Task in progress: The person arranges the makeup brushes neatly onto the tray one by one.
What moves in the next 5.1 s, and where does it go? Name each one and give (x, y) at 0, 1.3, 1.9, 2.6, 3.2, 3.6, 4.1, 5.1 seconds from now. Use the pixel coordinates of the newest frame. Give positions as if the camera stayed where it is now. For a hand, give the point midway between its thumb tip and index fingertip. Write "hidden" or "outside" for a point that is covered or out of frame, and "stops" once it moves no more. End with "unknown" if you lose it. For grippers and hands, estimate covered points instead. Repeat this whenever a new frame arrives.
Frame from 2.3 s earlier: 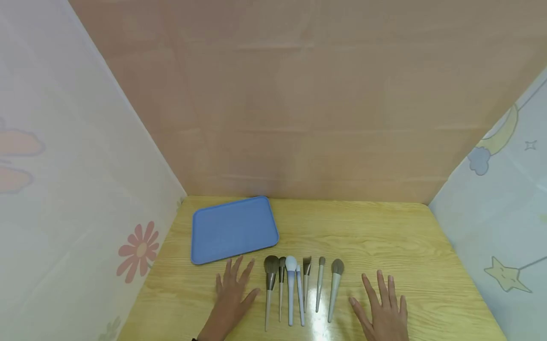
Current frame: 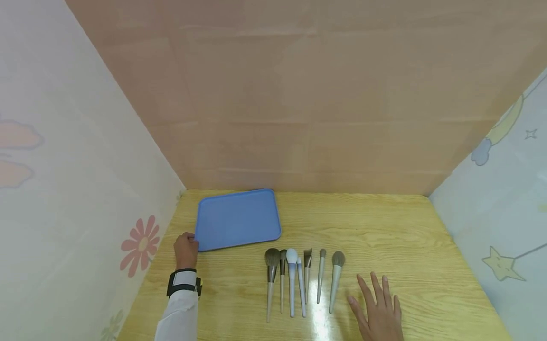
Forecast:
blue rectangular tray: (238, 220) (247, 216) (252, 215) (257, 215) (263, 215) (267, 215) (271, 216) (279, 215)
left hand: (195, 242) (204, 235) (209, 232) (215, 231) (221, 230) (225, 230) (228, 229) (238, 229)

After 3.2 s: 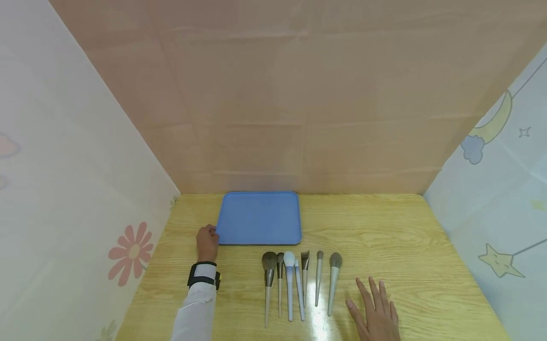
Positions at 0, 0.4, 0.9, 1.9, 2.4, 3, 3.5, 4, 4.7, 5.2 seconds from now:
blue rectangular tray: (260, 218) (264, 218) (267, 219) (276, 218) (280, 219) (284, 219) (288, 218) (291, 218) (295, 219) (296, 219)
left hand: (217, 234) (221, 234) (225, 234) (235, 233) (239, 233) (243, 232) (248, 233) (252, 233) (255, 234) (256, 233)

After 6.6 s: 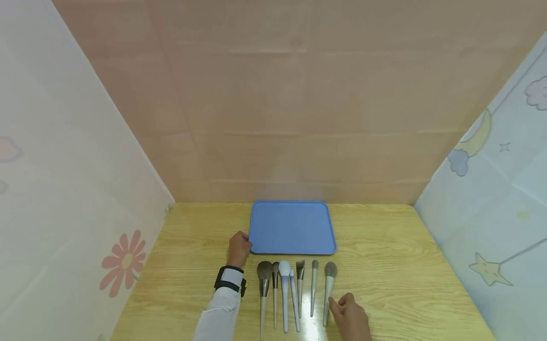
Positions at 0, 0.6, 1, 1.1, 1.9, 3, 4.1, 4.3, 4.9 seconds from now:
makeup brush with rounded gray bristles and thick pale handle: (329, 290) (329, 291) (330, 290) (330, 289) (330, 290) (336, 288) (341, 263) (341, 261) (338, 252)
right hand: (340, 307) (336, 307) (336, 308) (336, 309) (336, 311) (342, 305) (348, 279) (347, 277) (345, 267)

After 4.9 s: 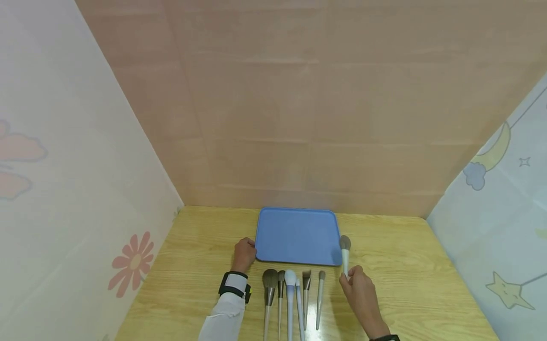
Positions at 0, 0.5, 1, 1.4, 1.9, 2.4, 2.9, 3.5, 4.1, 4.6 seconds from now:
makeup brush with rounded gray bristles and thick pale handle: (345, 263) (343, 256) (342, 251) (341, 247) (339, 243) (336, 243) (335, 240) stops
right hand: (352, 279) (350, 270) (349, 264) (348, 260) (346, 257) (344, 254) (343, 250) (343, 245) stops

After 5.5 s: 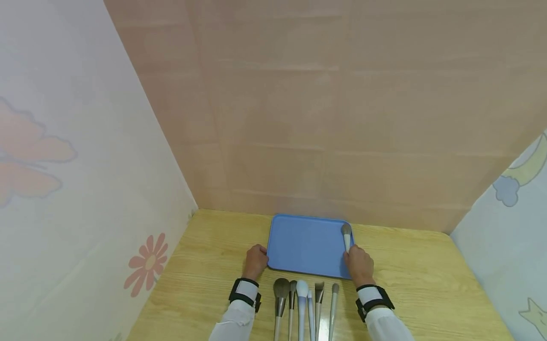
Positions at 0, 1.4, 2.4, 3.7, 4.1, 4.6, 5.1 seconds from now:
right hand: (356, 258) (356, 260) (355, 260) (357, 261) (360, 263) (360, 270) (360, 280)

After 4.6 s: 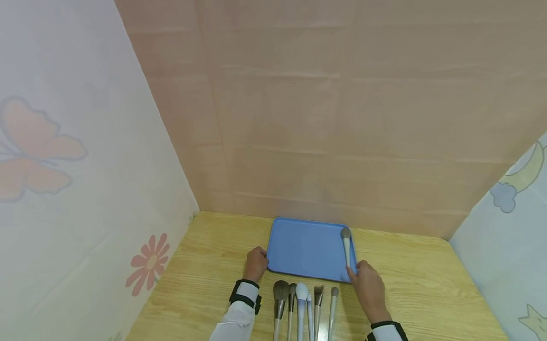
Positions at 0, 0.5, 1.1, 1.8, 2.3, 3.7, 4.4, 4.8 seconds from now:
right hand: (360, 273) (359, 283) (359, 294) (351, 308) (347, 316) (336, 335) stops

